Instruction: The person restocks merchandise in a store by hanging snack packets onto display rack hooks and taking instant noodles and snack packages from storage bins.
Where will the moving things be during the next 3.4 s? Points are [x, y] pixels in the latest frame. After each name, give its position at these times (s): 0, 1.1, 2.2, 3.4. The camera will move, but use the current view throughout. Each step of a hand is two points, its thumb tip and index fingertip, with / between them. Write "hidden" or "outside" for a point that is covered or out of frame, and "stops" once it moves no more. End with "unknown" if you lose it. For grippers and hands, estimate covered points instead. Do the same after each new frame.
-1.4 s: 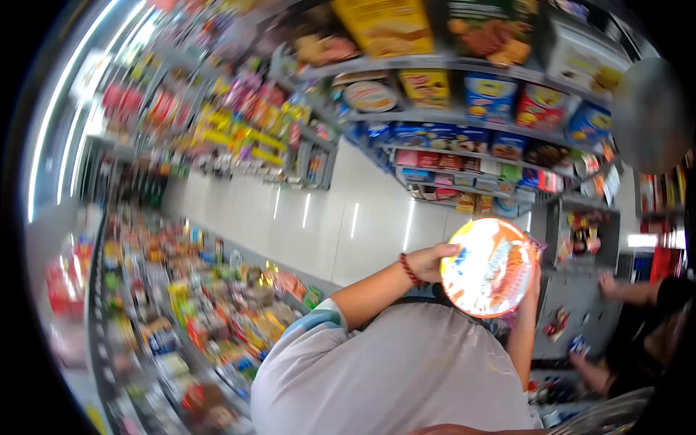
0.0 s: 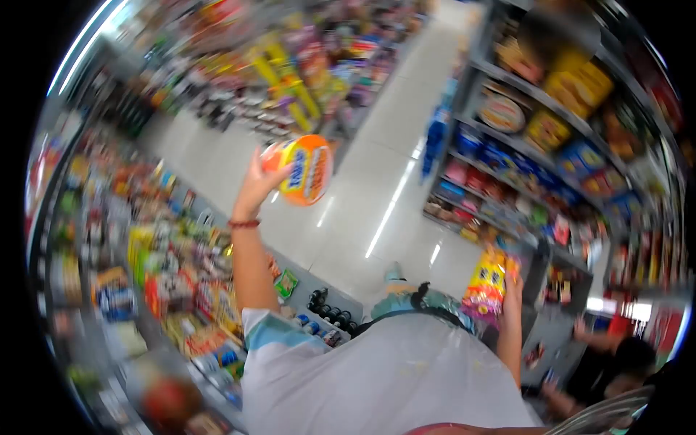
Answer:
orange instant noodle cup: [299, 169] [445, 263] [439, 225] [502, 264]
yellow and pink snack packet: [488, 285] [494, 272] [473, 281] [516, 300]
left hand: [285, 167]/[264, 146] [417, 231]/[450, 236] [429, 204]/[462, 215] [470, 226]/[504, 235]
right hand: [508, 272]/[509, 267] [488, 270]/[500, 251] [503, 285]/[488, 268] [547, 304]/[533, 286]

